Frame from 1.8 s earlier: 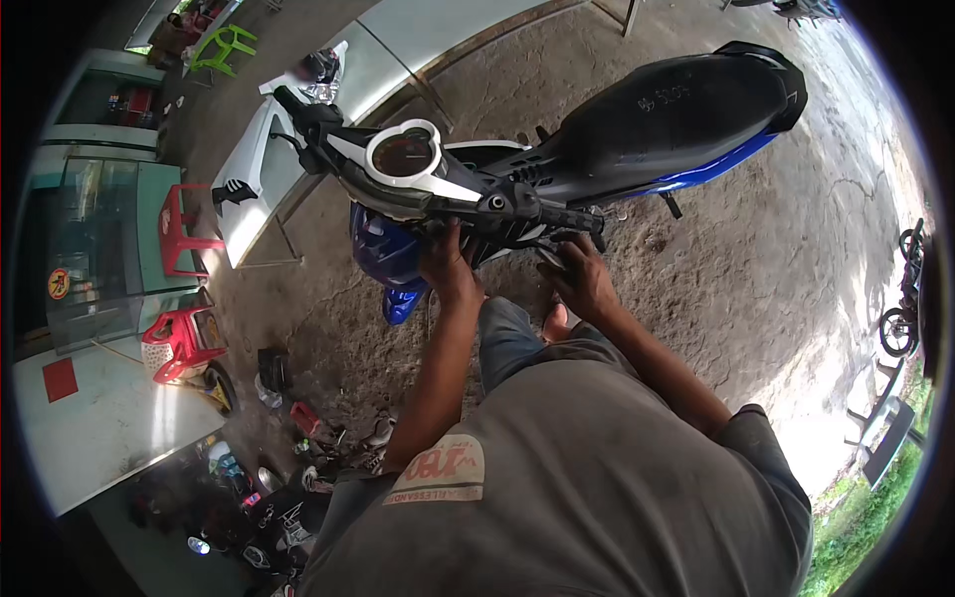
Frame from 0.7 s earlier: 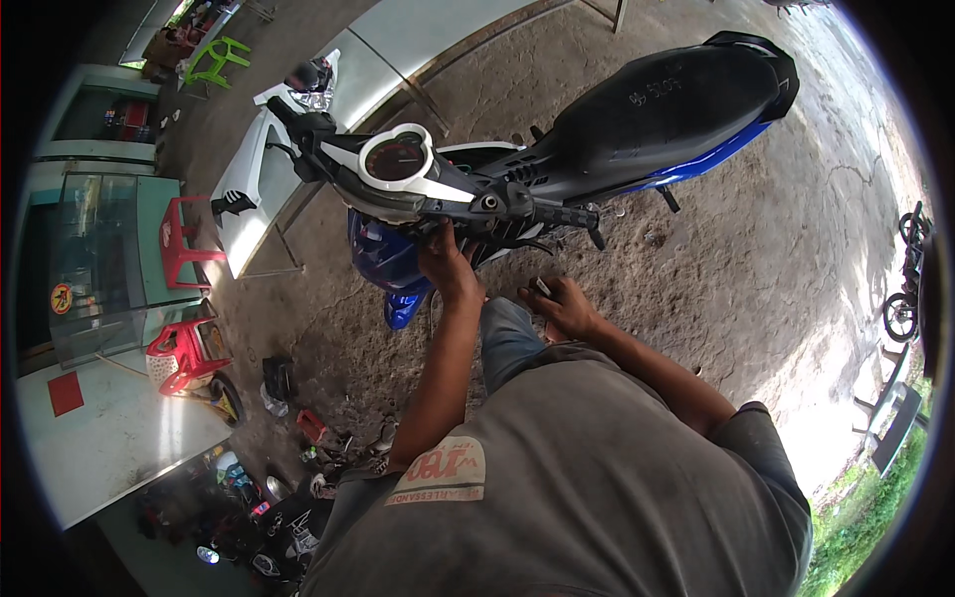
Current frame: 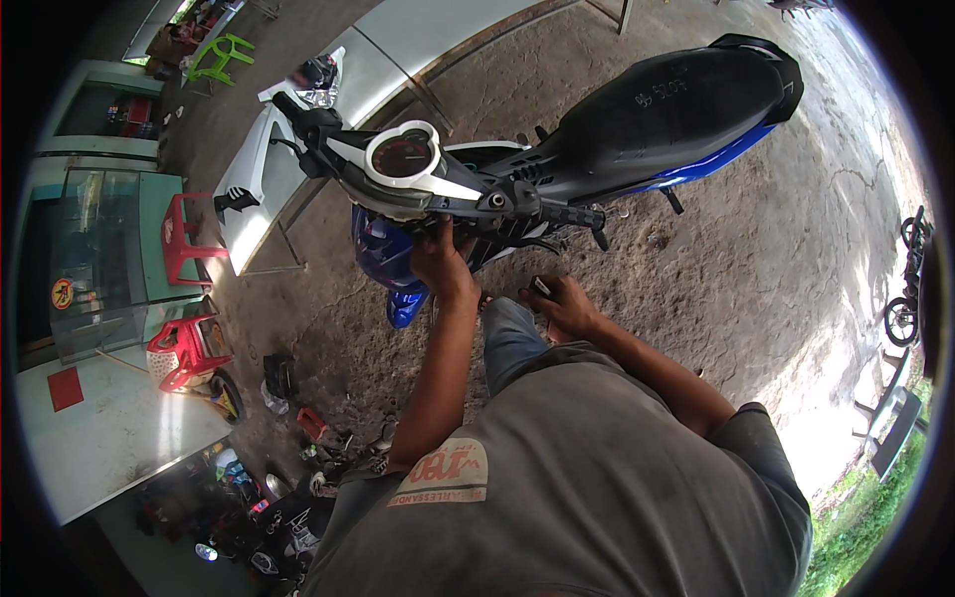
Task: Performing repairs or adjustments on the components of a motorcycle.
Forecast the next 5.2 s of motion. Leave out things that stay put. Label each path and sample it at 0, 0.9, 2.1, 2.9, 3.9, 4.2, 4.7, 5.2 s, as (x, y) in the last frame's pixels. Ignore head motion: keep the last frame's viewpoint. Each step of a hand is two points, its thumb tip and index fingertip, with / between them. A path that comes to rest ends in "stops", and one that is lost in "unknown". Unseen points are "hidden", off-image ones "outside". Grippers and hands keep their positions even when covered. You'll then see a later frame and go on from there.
pliers with dark handles: (542, 288) (560, 282) (572, 278) (567, 308) (563, 288) stops
left hand: (447, 217)/(438, 216) (515, 276)/(511, 267) (535, 258)/(528, 254) (537, 286)/(542, 268) (526, 269)/(531, 251) (519, 272)/(522, 250) stops
right hand: (522, 294)/(538, 301) (532, 285)/(535, 270) (546, 288)/(558, 271) (548, 317)/(552, 298) (541, 296)/(546, 277) (538, 299)/(542, 282) stops

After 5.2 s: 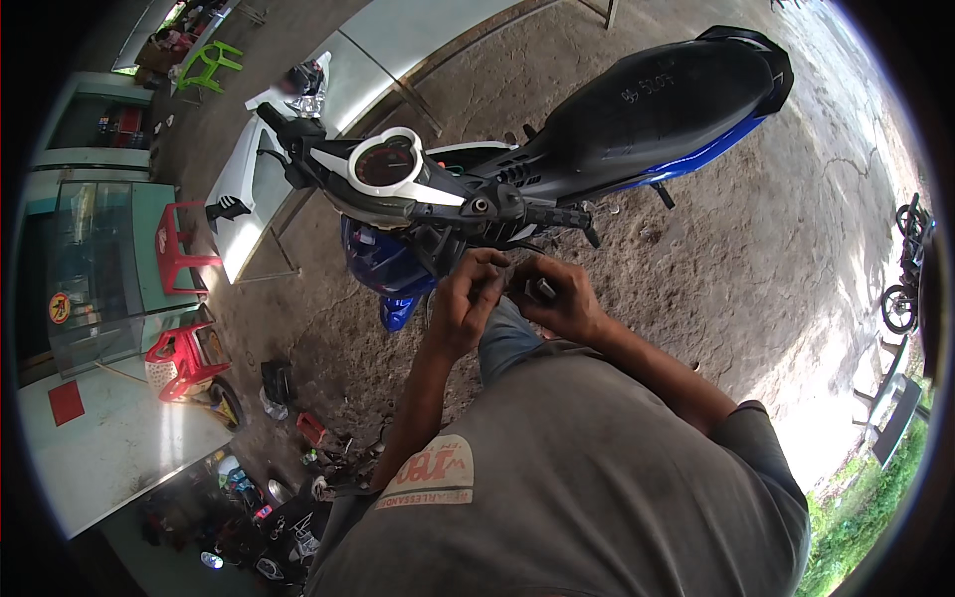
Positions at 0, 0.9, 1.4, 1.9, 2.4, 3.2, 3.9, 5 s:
pliers with dark handles: (545, 290) (545, 287) (545, 285) (538, 295) (562, 268) (572, 193) (574, 196) (581, 196)
left hand: (498, 275)/(504, 260) (496, 276)/(502, 277) (492, 273)/(497, 275) (488, 270)/(487, 306) (442, 265)/(447, 261) (435, 231)/(431, 227) (440, 233)/(432, 227) (443, 234)/(436, 223)
right hand: (520, 301)/(521, 281) (522, 301)/(520, 279) (523, 299)/(523, 279) (520, 300)/(519, 283) (533, 276)/(539, 260) (546, 193)/(558, 192) (549, 197)/(560, 193) (554, 196)/(563, 191)

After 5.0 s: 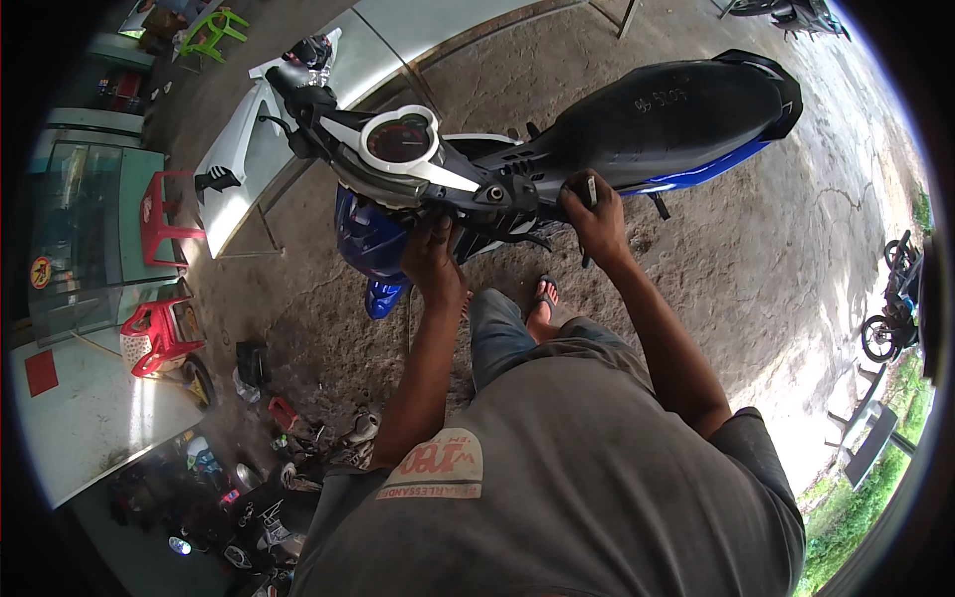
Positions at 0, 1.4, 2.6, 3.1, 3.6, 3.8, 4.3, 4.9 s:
pliers with dark handles: (591, 197) (490, 311) (470, 283) (472, 279) (471, 278) (472, 279) (476, 278) (464, 279)
left hand: (447, 221)/(440, 210) (473, 231)/(471, 225) (454, 223)/(455, 225) (457, 217)/(456, 222) (449, 215)/(453, 216) (448, 215)/(452, 217) (451, 213)/(455, 220) (422, 243)/(436, 236)
right hand: (565, 194)/(572, 190) (489, 306)/(475, 309) (478, 245)/(473, 259) (476, 241)/(473, 252) (476, 240)/(470, 244) (476, 240)/(471, 247) (479, 240)/(473, 249) (443, 264)/(452, 260)

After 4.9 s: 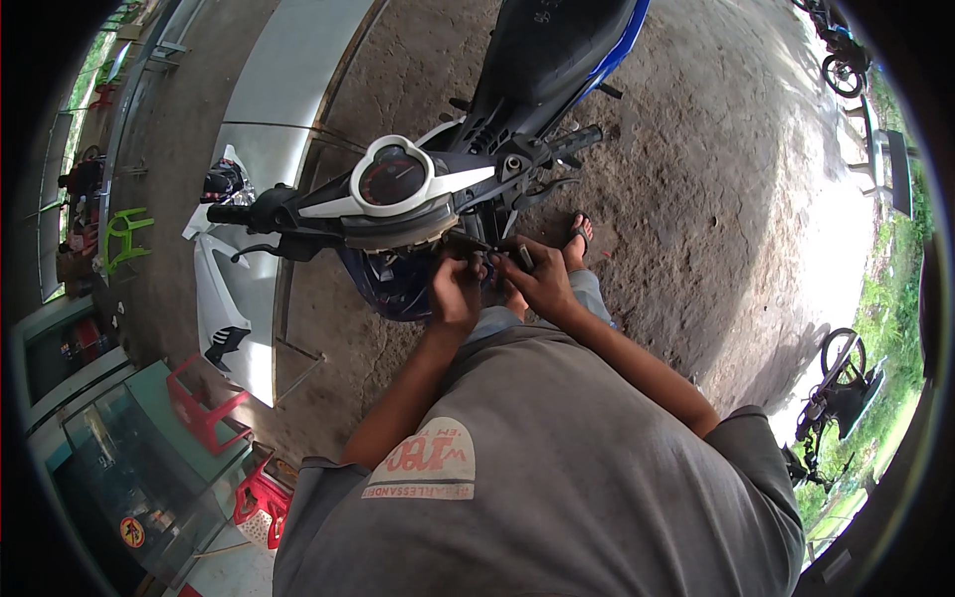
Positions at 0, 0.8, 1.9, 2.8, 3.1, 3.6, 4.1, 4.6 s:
pliers with dark handles: (524, 260) (550, 249) (604, 154) (567, 120) (567, 120) (567, 124) (579, 122) (611, 198)
left hand: (463, 255)/(471, 242) (477, 215)/(470, 212) (478, 218)/(464, 215) (469, 220)/(459, 218) (468, 219)/(457, 215) (468, 223)/(454, 215) (464, 218)/(450, 211) (463, 226)/(447, 216)
right hand: (499, 259)/(500, 251) (522, 245)/(524, 245) (579, 117)/(574, 134) (544, 118)/(547, 122) (546, 118)/(556, 125) (547, 119)/(554, 124) (554, 118)/(559, 125) (590, 172)/(587, 185)

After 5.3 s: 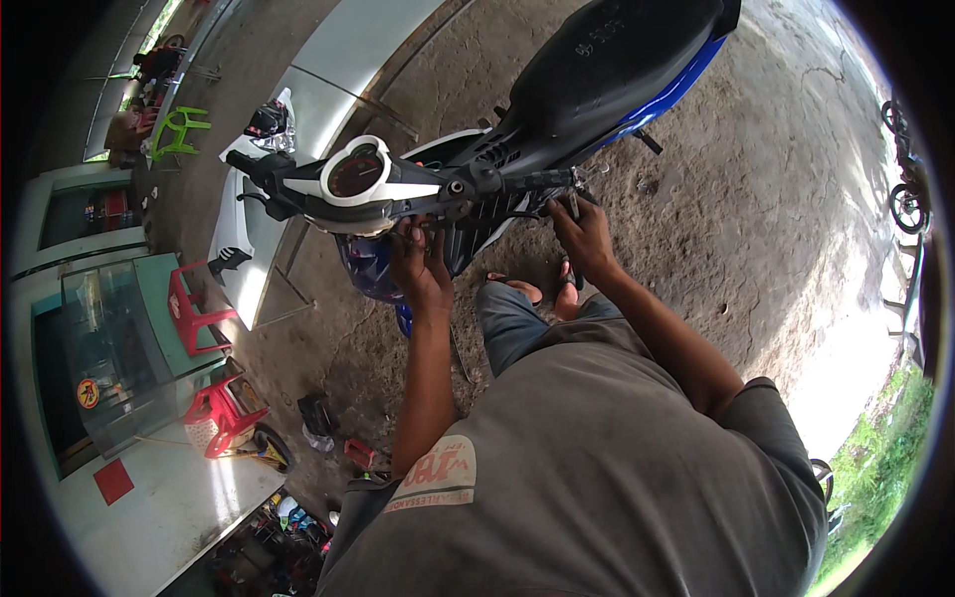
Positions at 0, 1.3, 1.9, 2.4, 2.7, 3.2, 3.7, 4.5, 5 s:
pliers with dark handles: (575, 218) (553, 206) (554, 208) (557, 208) (556, 207) hidden hidden hidden hidden
left hand: (418, 229)/(407, 216) (425, 225)/(426, 220) (425, 224)/(424, 217) (427, 222)/(431, 218) stops
right hand: (551, 202)/(552, 216) (516, 185)/(523, 169) stops

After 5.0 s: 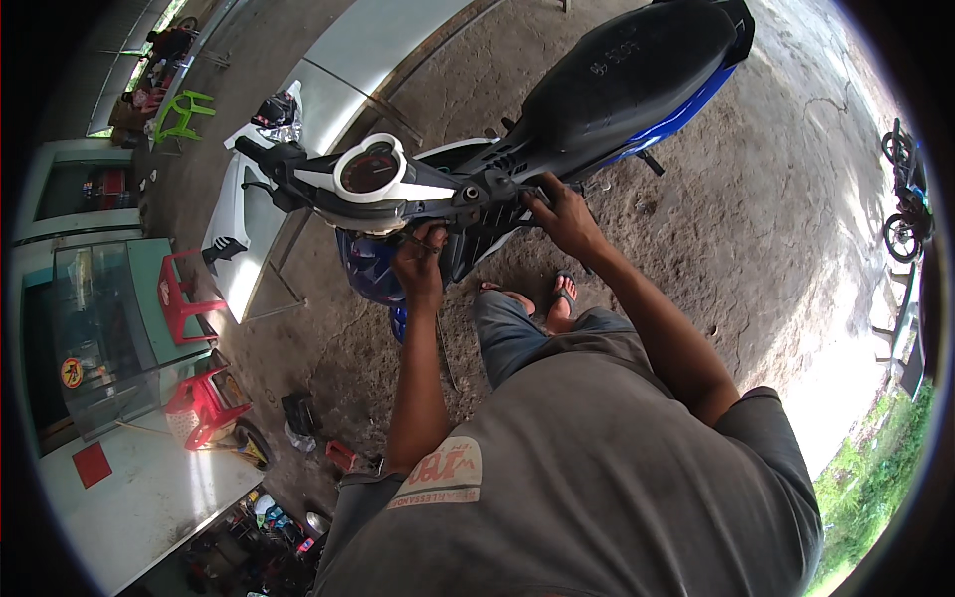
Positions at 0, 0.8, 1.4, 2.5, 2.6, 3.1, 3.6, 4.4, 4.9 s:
pliers with dark handles: hidden (569, 233) (507, 285) (481, 266) (481, 265) (480, 261) (477, 261) (466, 262) (464, 263)
left hand: (436, 230)/(440, 228) (449, 249)/(460, 244) (527, 291)/(524, 280) (454, 254)/(464, 255) (456, 255)/(465, 257) (455, 259)/(465, 251) (458, 256)/(468, 255) (448, 265)/(455, 261) (445, 258)/(447, 266)
right hand: (526, 199)/(533, 186) (549, 206)/(547, 205) (497, 289)/(503, 295) (474, 294)/(487, 281) (470, 290)/(482, 285) (458, 269)/(468, 263) (457, 270)/(471, 260) (445, 283)/(462, 272) (443, 286)/(457, 281)

